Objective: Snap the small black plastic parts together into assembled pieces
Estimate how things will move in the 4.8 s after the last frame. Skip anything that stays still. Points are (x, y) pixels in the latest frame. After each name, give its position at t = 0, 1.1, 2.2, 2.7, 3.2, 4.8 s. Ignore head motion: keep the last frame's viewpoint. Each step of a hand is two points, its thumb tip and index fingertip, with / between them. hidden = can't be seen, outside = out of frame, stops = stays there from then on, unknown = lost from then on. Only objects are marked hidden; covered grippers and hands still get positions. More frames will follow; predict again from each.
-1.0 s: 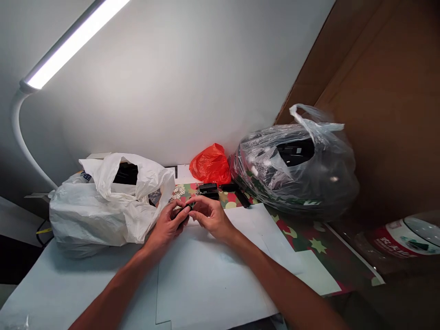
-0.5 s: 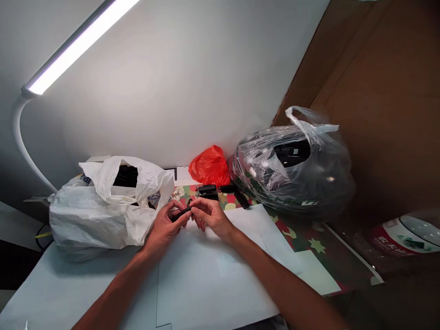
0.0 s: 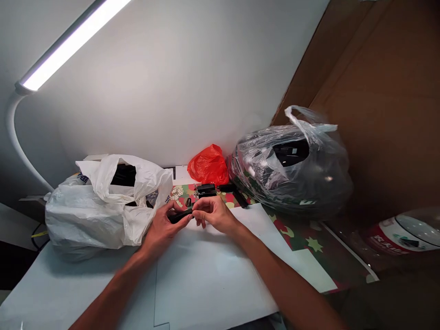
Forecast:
black plastic housing with white label: (181, 215) (189, 203) (195, 192) (278, 155) (275, 156) hidden
left hand: (192, 214)/(182, 216) (187, 209)/(185, 203) (186, 211)/(186, 205) (187, 217)/(190, 213) (185, 216)/(191, 221) (185, 243)/(185, 246)
right hand: (190, 214)/(193, 214) (196, 199)/(194, 193) (201, 191)/(198, 181) (288, 144)/(280, 148) (271, 160)/(272, 168) unknown

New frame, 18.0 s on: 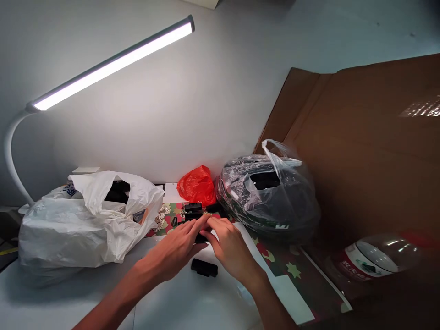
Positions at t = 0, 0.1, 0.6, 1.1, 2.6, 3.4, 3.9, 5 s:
black plastic housing with white label: (201, 237) (196, 234) (171, 231) (175, 235) (169, 234) (167, 236) (166, 236) (173, 237)
left hand: (204, 244)/(212, 220) (199, 240)/(206, 217) (175, 215)/(183, 216) (179, 222)/(186, 225) (172, 218)/(178, 229) (172, 220)/(178, 231) (169, 220)/(173, 232) (177, 221)/(182, 226)
right hand: (205, 230)/(201, 236) (201, 223)/(198, 229) (183, 208)/(180, 209) (179, 209)/(177, 212) outside outside outside (177, 227)/(178, 229)

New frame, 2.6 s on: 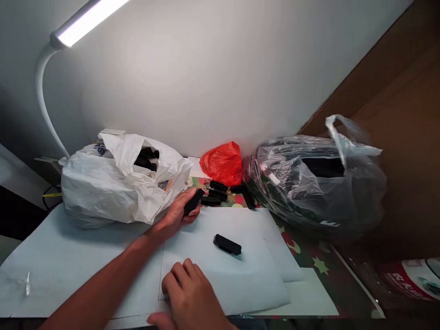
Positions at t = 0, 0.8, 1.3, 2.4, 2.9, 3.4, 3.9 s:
right hand: (147, 321)/(164, 294) (139, 311)/(162, 308) (179, 286)/(165, 286) (202, 197)/(202, 199) (200, 197)/(201, 199) (200, 197)/(202, 198) (220, 181)/(218, 183)

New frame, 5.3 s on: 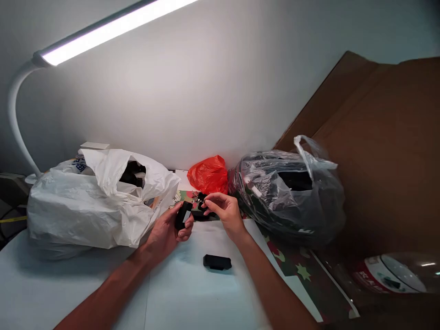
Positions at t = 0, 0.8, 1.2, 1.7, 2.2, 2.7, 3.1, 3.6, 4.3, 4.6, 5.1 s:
tiny metal clip: (203, 203) (199, 205) (196, 208) (196, 212) hidden hidden hidden hidden hidden hidden hidden
left hand: (184, 202)/(188, 212) (194, 213)/(189, 207) (193, 214)/(186, 210) (193, 213)/(190, 214) (196, 214)/(188, 211) (198, 215)/(190, 214) (200, 209)/(194, 211) (199, 210)/(193, 215) (198, 212)/(186, 220) (200, 213)/(190, 218) (202, 215)/(194, 223)
right hand: (203, 199)/(204, 199) (200, 207)/(201, 205) (199, 208)/(195, 204) (197, 211)/(196, 203) (198, 207)/(197, 202) (200, 205)/(196, 205) (200, 208)/(191, 205) (199, 211)/(187, 203) (196, 212)/(184, 209) (197, 212)/(194, 211) (198, 216)/(202, 219)

